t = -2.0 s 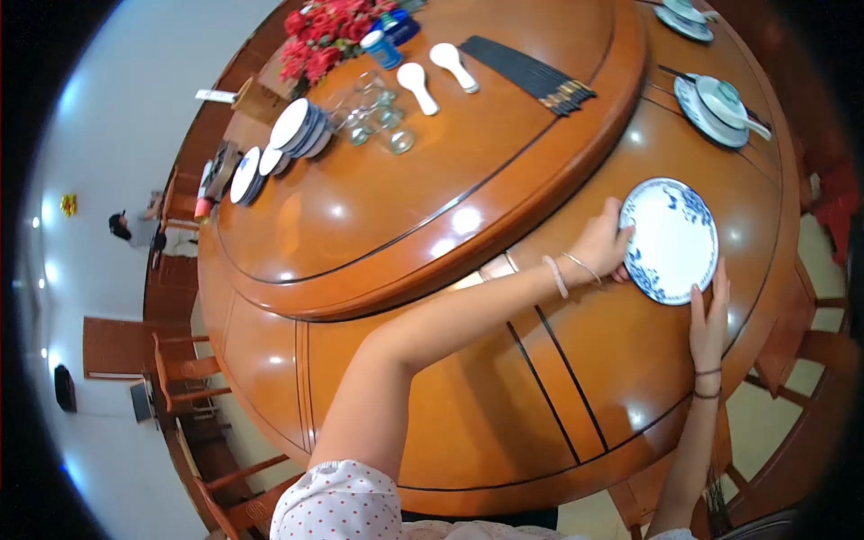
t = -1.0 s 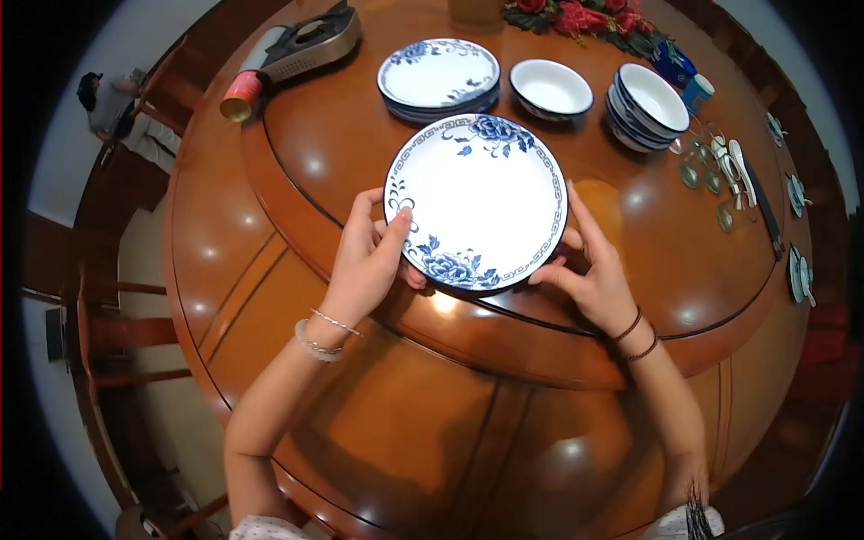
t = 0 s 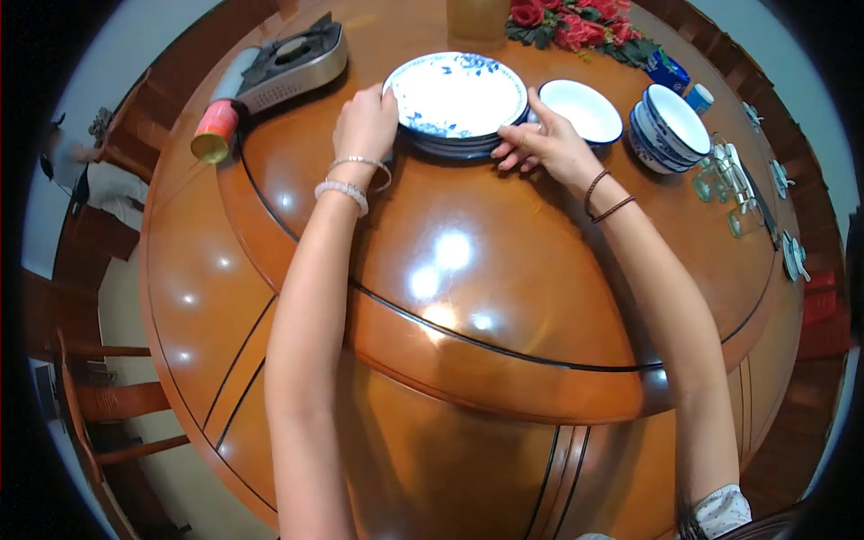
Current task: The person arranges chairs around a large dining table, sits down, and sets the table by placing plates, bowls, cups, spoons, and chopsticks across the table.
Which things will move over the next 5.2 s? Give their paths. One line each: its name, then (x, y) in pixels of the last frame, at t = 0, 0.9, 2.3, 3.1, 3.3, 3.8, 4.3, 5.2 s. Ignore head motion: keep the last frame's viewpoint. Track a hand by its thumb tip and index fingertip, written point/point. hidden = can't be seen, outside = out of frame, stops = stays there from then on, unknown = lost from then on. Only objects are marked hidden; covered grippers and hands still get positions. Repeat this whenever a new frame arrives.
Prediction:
white plate with blue floral pattern: (455, 94) (477, 101) stops
pair of black chopsticks: (785, 239) (785, 239) (785, 239) (783, 235) (777, 235) (794, 225) (789, 235) (745, 189)
white ceramic soup spoon: (797, 262) (797, 262) (797, 262) (797, 261) (795, 261) (799, 257) (800, 282) (789, 293)
left hand: (392, 87)/(391, 92) (558, 476)/(538, 457) (802, 347)/(798, 345) (807, 258)/(797, 268) (805, 259)/(798, 271) (808, 268)/(805, 276) (811, 296)/(807, 302) (802, 308)/(797, 314)
right hand: (502, 128)/(535, 96) (738, 361)/(745, 326) (794, 342)/(791, 321) (799, 249)/(797, 235) (793, 253)/(790, 239) (804, 247)/(802, 237) (805, 268)/(801, 254) (762, 203)/(757, 191)

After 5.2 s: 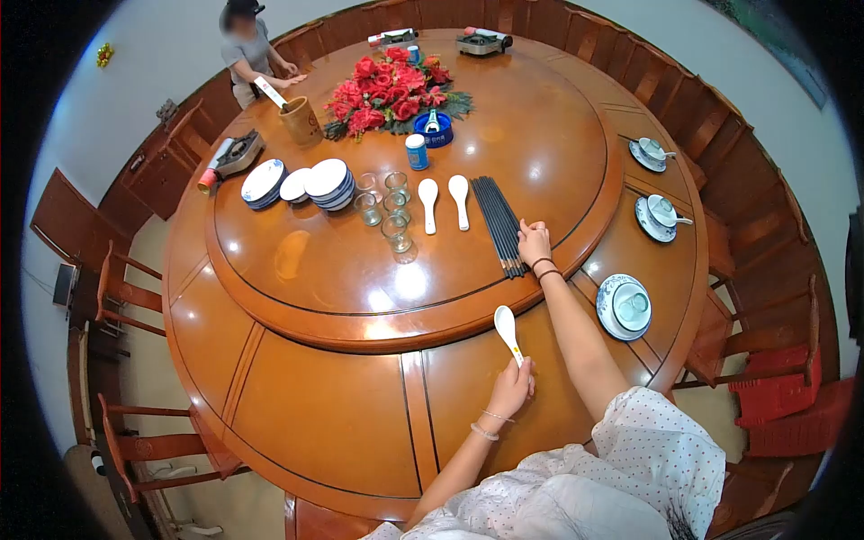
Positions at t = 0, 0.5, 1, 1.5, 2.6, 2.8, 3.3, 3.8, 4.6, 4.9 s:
white ceramic soup spoon: (509, 335) (481, 340) (476, 270) (458, 194) (446, 183) (446, 184) (455, 180) stops
clear drinking glass: (636, 305) (636, 305) (636, 305) (636, 305) (636, 305) (636, 305) (636, 305) (636, 305) (684, 323) (591, 360)
white bowl with blue rim: (630, 306) (630, 306) (630, 306) (630, 306) (630, 306) (630, 306) (630, 306) (630, 306) (623, 320) (511, 395)
left hand: (528, 360)/(532, 368) (502, 361)/(508, 370) (490, 298)/(500, 309) (449, 204)/(477, 214) (444, 339)/(455, 336) (430, 367)/(440, 364) (530, 387)/(534, 383) (625, 325)/(601, 322) (610, 336)/(604, 329) (497, 411)/(497, 402)
right hand: (518, 233)/(520, 221) (517, 228)/(530, 213) (490, 266)/(489, 256) (460, 208)/(466, 199) (445, 202)/(454, 189) (447, 205)/(457, 184) (565, 424)/(568, 407) (663, 332)/(668, 320) (689, 329)/(678, 317) (589, 365)/(590, 338)

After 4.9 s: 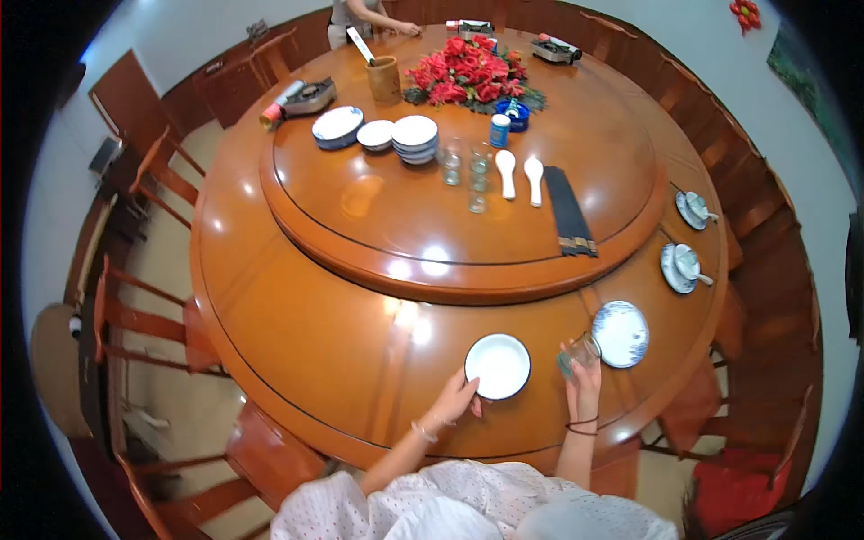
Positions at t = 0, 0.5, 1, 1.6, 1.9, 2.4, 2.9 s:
clear drinking glass: (579, 356) (429, 238) (434, 223) (462, 188) (466, 186) (467, 179) (467, 179)
white bowl with blue rim: (497, 366) (320, 303) (322, 318) (360, 253) (375, 218) (370, 221) (411, 171)
left hand: (479, 376)/(482, 369) (309, 315)/(316, 312) (311, 326)/(317, 324) (345, 261)/(352, 262) (359, 229)/(366, 233) (354, 229)/(361, 232) (394, 178)/(398, 169)
right hand: (576, 360)/(584, 337) (415, 241)/(442, 235) (430, 227)/(456, 219) (455, 195)/(484, 188) (459, 194)/(489, 185) (470, 215)/(501, 201) (414, 197)/(448, 176)

